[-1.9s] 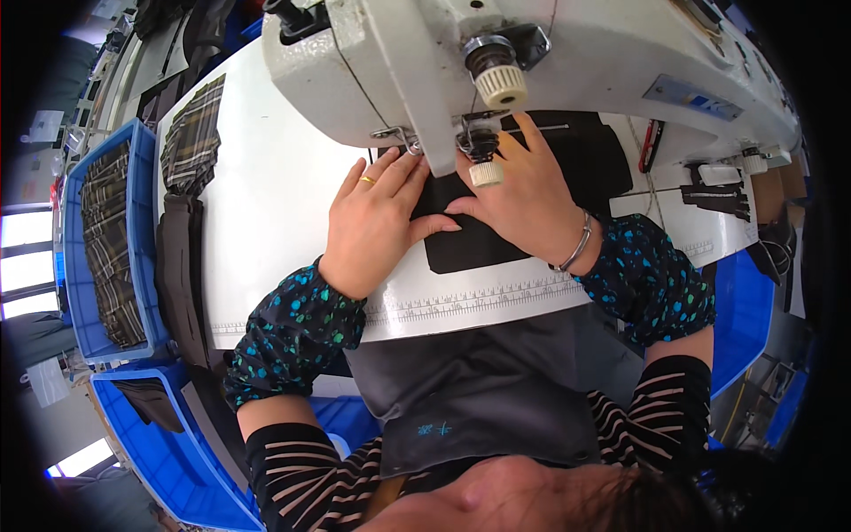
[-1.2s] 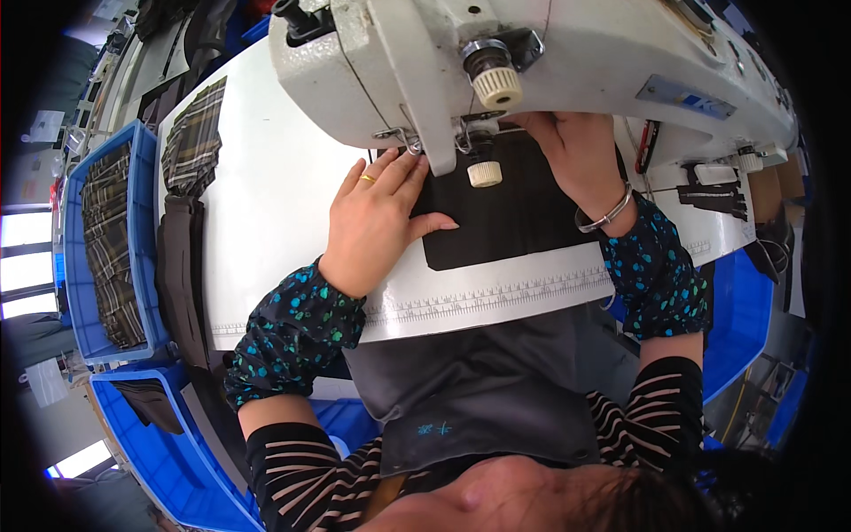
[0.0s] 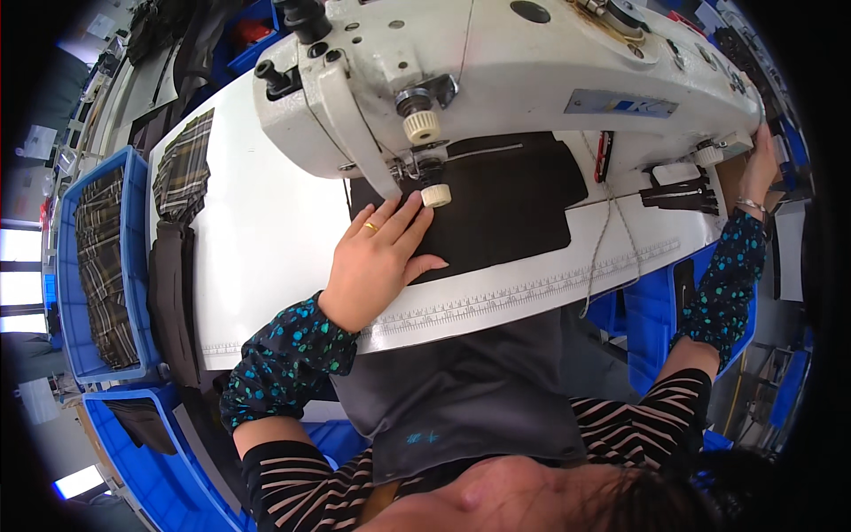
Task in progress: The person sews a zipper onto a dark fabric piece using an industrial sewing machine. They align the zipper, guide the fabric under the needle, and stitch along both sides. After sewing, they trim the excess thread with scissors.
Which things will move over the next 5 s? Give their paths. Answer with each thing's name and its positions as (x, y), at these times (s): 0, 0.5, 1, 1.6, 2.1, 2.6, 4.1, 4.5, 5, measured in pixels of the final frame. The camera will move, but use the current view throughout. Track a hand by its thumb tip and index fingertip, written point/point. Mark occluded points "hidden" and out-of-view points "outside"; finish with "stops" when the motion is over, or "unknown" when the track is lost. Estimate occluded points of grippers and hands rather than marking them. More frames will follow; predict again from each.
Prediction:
dark fabric piece with zipper: (472, 206) (469, 305) (465, 318) (463, 319) (462, 320) (460, 321) (406, 321) (396, 337) (394, 336)
red-handled thread snips: (604, 156) (604, 156) (604, 156) (600, 204) (440, 271) (424, 245) (595, 201) stops
left hand: (437, 262)/(428, 210) (436, 366)/(431, 318) (432, 370)/(429, 337) (433, 345)/(421, 320) (430, 292)/(399, 271) (427, 295)/(402, 289) (439, 310)/(431, 305) (422, 338)/(437, 339) (426, 340)/(440, 341)

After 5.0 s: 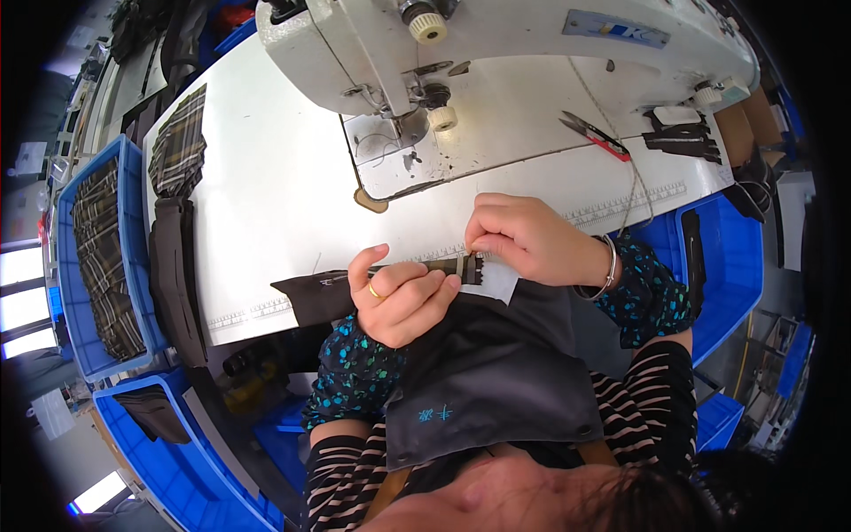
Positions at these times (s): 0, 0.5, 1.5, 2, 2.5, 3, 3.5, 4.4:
dark fabric piece with zipper: (406, 285) (406, 287) (401, 281) (412, 267) (412, 265) (414, 261) (412, 259) (399, 285)
red-handled thread snips: (597, 137) (597, 137) (597, 137) (597, 137) (597, 137) (597, 137) (597, 137) (514, 238)
left hand: (439, 287)/(454, 286) (435, 292)/(446, 292) (432, 290)/(446, 282) (427, 222)/(425, 216) (433, 220)/(426, 218) (420, 212)/(425, 211) (432, 223)/(424, 217) (432, 270)/(434, 275)
right hand: (478, 247)/(479, 245) (484, 260)/(484, 254) (477, 246)/(480, 240) (486, 233)/(479, 228) (485, 230)/(475, 228) (466, 226)/(491, 231) (463, 215)/(480, 231) (503, 255)/(503, 225)

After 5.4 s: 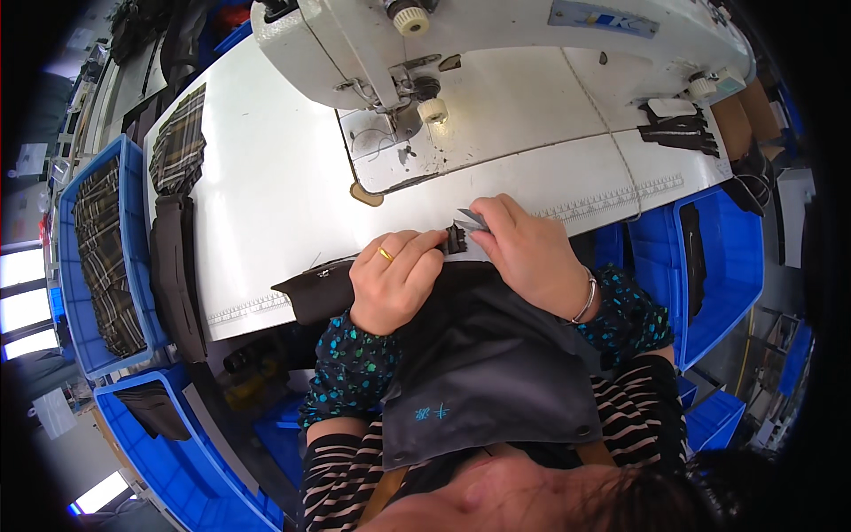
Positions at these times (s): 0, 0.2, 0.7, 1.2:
dark fabric piece with zipper: (392, 277) (392, 276) (394, 273) (407, 258)
red-handled thread snips: (481, 223) (481, 223) (481, 220) (587, 128)
left hand: (432, 259)/(431, 258) (431, 257)/(433, 256) (425, 248)/(429, 242) (417, 220)/(413, 195)
right hand: (475, 239)/(480, 215) (474, 239)/(480, 213) (479, 237)/(483, 210) (568, 130)/(571, 108)

